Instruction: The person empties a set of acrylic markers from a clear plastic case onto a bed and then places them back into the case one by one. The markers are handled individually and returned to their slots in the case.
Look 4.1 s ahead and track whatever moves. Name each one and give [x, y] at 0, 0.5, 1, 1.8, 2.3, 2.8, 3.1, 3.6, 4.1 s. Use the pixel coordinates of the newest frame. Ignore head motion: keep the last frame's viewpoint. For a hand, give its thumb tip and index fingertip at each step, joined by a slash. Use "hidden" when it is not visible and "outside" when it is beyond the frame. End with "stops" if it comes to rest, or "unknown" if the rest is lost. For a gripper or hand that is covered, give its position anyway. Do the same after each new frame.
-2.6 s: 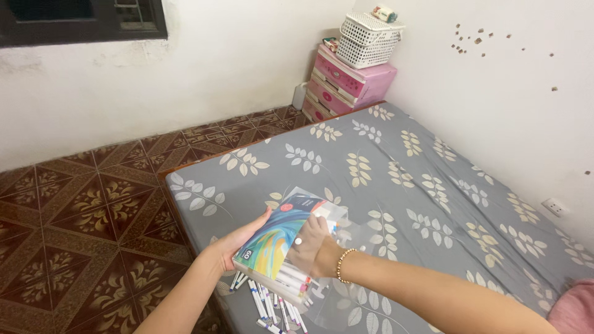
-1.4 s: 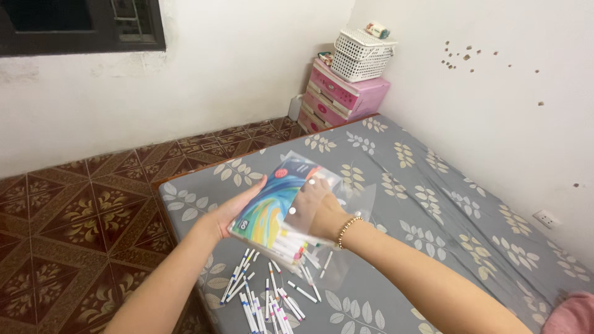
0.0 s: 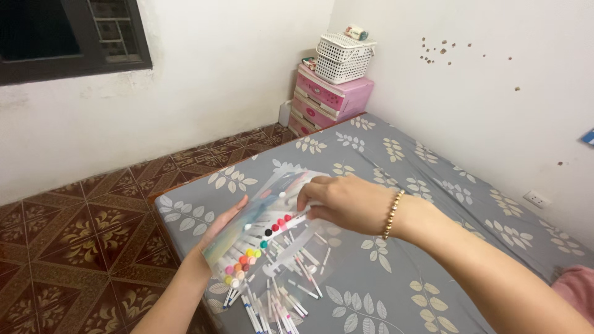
clear plastic acrylic marker case: [265, 232] [264, 236] [261, 244] [276, 204] [274, 203] [280, 213] [280, 218] [281, 224] [278, 218]
white marker with purple cap: hidden [312, 201] [247, 237] [283, 247] [276, 246] hidden hidden hidden hidden
left hand: [246, 198]/[273, 199] [250, 204]/[276, 204] [255, 204]/[275, 215] [240, 196]/[268, 198] [243, 186]/[268, 195] [251, 186]/[275, 200] [258, 188]/[277, 206] [255, 195]/[279, 208] [246, 196]/[273, 207]
right hand: [310, 218]/[305, 210] [317, 217]/[311, 196] [318, 211]/[307, 196] [349, 202]/[308, 167] [301, 246]/[286, 197] [283, 259]/[273, 223] [285, 271]/[286, 240] [287, 252]/[286, 230] [297, 235]/[277, 212]

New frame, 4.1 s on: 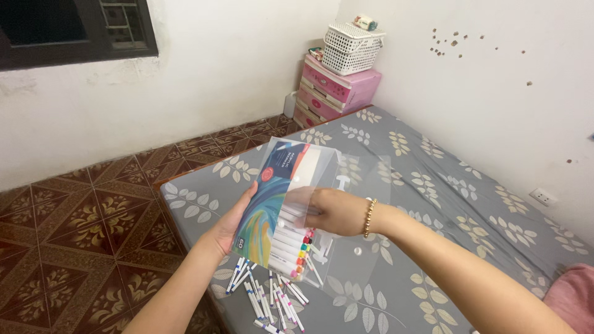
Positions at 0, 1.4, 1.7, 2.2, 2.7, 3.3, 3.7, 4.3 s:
clear plastic acrylic marker case: [286, 206] [280, 201] [264, 211] [271, 231] [264, 206] [273, 213] [282, 203] [287, 216]
left hand: [255, 184]/[280, 196] [256, 191]/[279, 197] [234, 179]/[279, 196] [249, 195]/[289, 205] [233, 184]/[248, 180] [246, 192]/[267, 207] [254, 175]/[273, 197] [265, 181]/[280, 208]
right hand: [306, 223]/[286, 199] [321, 189]/[308, 183] [315, 173]/[286, 139] [309, 178]/[267, 161] [317, 162]/[298, 142] [323, 218]/[287, 202] [291, 205]/[292, 187] [292, 236]/[272, 213]

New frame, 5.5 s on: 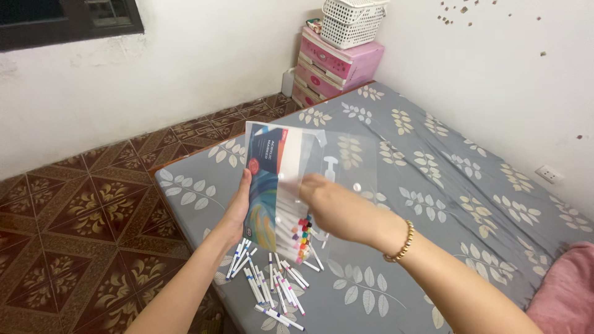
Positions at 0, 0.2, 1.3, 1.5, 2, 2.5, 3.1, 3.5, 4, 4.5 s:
clear plastic acrylic marker case: [283, 190] [275, 193] [237, 200] [234, 196] [236, 186] [253, 169] [268, 163] [267, 163] [266, 169] [260, 167]
white marker with orange band: hidden hidden [290, 258] [292, 258] [288, 208] [303, 108] [308, 131] [298, 143] [285, 157] hidden
left hand: [246, 170]/[271, 180] [244, 173]/[258, 172] [207, 182]/[221, 195] [209, 183]/[225, 196] [210, 178]/[225, 188] [221, 159]/[241, 173] [230, 151]/[258, 162] [227, 151]/[257, 160] [228, 156]/[257, 164] [224, 157]/[253, 161]
right hand: [320, 208]/[297, 194] [338, 178]/[309, 163] [293, 266]/[298, 264] [296, 269]/[303, 267] [295, 214]/[297, 217] [318, 114]/[314, 115] [343, 120]/[336, 129] [324, 127]/[321, 140] [295, 154]/[292, 154] [292, 153]/[283, 133]

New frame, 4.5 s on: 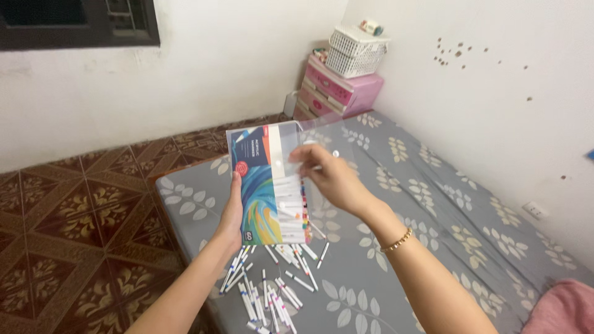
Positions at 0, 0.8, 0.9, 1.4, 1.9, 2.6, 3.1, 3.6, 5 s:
clear plastic acrylic marker case: [269, 184] [267, 195] [268, 191] [275, 194] [249, 190] [220, 186] [224, 196] [229, 197] [273, 188]
white marker with pink band: hidden hidden hidden hidden [280, 253] [280, 253] [287, 260] [295, 221] [317, 165]
left hand: [234, 172]/[262, 177] [236, 174]/[249, 187] [235, 172]/[252, 182] [257, 187]/[264, 187] [234, 187]/[237, 186] [207, 187]/[216, 194] [212, 198]/[217, 205] [213, 199]/[221, 203] [254, 182]/[257, 183]
right hand: [304, 173]/[297, 153] [288, 214]/[287, 165] [293, 198]/[291, 157] [304, 191]/[299, 147] [332, 174]/[330, 160] [289, 262]/[285, 255] [291, 271]/[289, 265] [303, 222]/[303, 223] [330, 154]/[331, 146]

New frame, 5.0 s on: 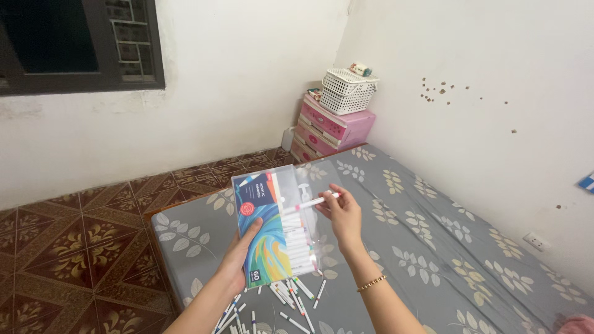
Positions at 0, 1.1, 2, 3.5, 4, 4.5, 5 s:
clear plastic acrylic marker case: [276, 225] [274, 221] [234, 228] [253, 250] [272, 233] [286, 226] [295, 233]
white marker with pink band: [316, 201] [294, 207] hidden hidden hidden hidden hidden
white marker with dark green band: [294, 322] [294, 322] [294, 322] [311, 195] [310, 181] [336, 182] [324, 205]
left hand: [259, 221]/[260, 220] [251, 218]/[267, 219] [215, 229]/[233, 231] [235, 243]/[246, 250] [256, 224]/[259, 225] [261, 215]/[276, 218] [270, 221]/[291, 230]
right hand: [327, 193]/[328, 186] [305, 219]/[295, 208] [319, 217]/[317, 209] [310, 209]/[307, 203] [319, 200]/[314, 197] [355, 196]/[351, 188] [339, 209]/[331, 189]

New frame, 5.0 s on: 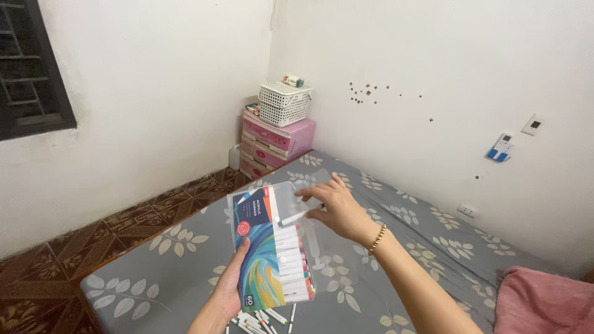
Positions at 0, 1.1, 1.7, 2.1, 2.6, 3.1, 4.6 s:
clear plastic acrylic marker case: [272, 246] [207, 269] [202, 259] [207, 270] [206, 285] [225, 286] [235, 265]
bunch of white markers with coral bands: hidden [282, 314] [282, 314] [287, 322] outside [285, 218] hidden
left hand: [246, 239]/[267, 244] [182, 268]/[208, 270] [191, 257]/[203, 261] [191, 268]/[209, 273] [185, 283]/[202, 290] [205, 281]/[213, 284] [205, 264]/[234, 266]
right hand: [311, 216]/[300, 199] [295, 252]/[293, 244] [283, 311]/[283, 300] [286, 323]/[286, 316] outside [283, 232]/[276, 228] [266, 221]/[255, 211]

